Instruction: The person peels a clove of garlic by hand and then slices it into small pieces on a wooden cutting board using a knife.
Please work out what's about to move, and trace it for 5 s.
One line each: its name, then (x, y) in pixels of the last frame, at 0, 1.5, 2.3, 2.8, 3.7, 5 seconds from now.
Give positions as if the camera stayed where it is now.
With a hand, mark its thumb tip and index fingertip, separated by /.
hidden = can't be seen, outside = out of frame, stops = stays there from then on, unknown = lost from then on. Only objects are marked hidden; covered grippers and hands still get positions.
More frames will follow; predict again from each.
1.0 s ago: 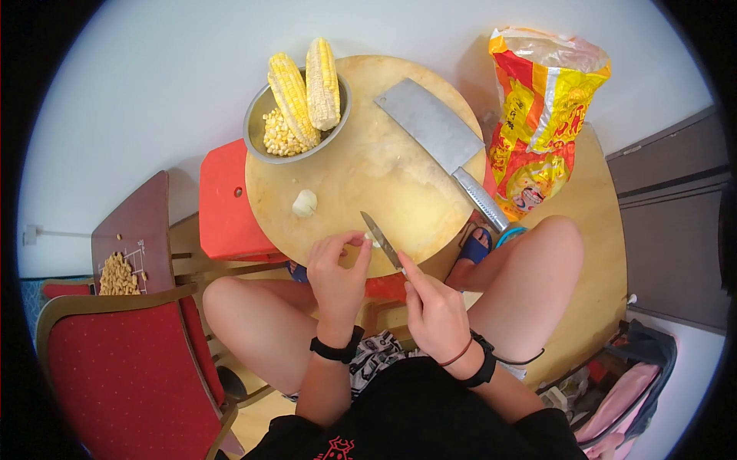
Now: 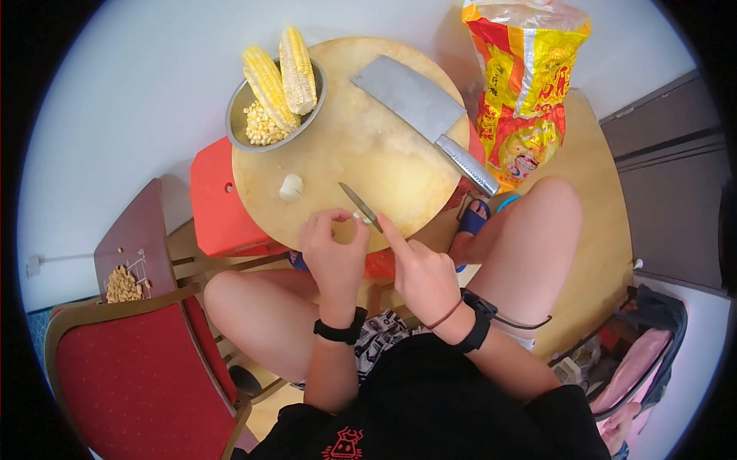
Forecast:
small kitchen knife: (366, 212) (366, 229) (361, 222) (363, 229) (362, 227) (358, 221)
peeled garlic clove: (362, 217) (360, 226) (360, 225) (360, 226) (359, 227) (334, 223)
left hand: (355, 218)/(346, 215) (356, 236)/(350, 233) (357, 233)/(350, 231) (357, 236)/(351, 237) (356, 235)/(350, 236) (333, 229)/(327, 228)
right hand: (399, 261)/(383, 211) (398, 267)/(380, 232) (396, 261)/(375, 226) (396, 268)/(378, 234) (395, 263)/(377, 233) (393, 253)/(373, 223)

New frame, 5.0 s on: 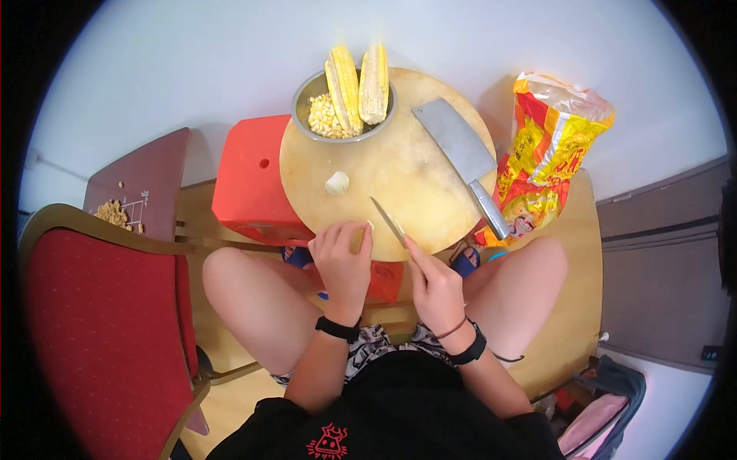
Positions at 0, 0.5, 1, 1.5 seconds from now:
small kitchen knife: (395, 229) (415, 247) (423, 246) (446, 245)
left hand: (366, 231)/(363, 227) (367, 232)/(366, 226) (371, 237)/(373, 226) (382, 240)/(385, 229)
right hand: (416, 264)/(409, 234) (432, 277)/(429, 253) (440, 273)/(442, 253) (464, 275)/(465, 255)

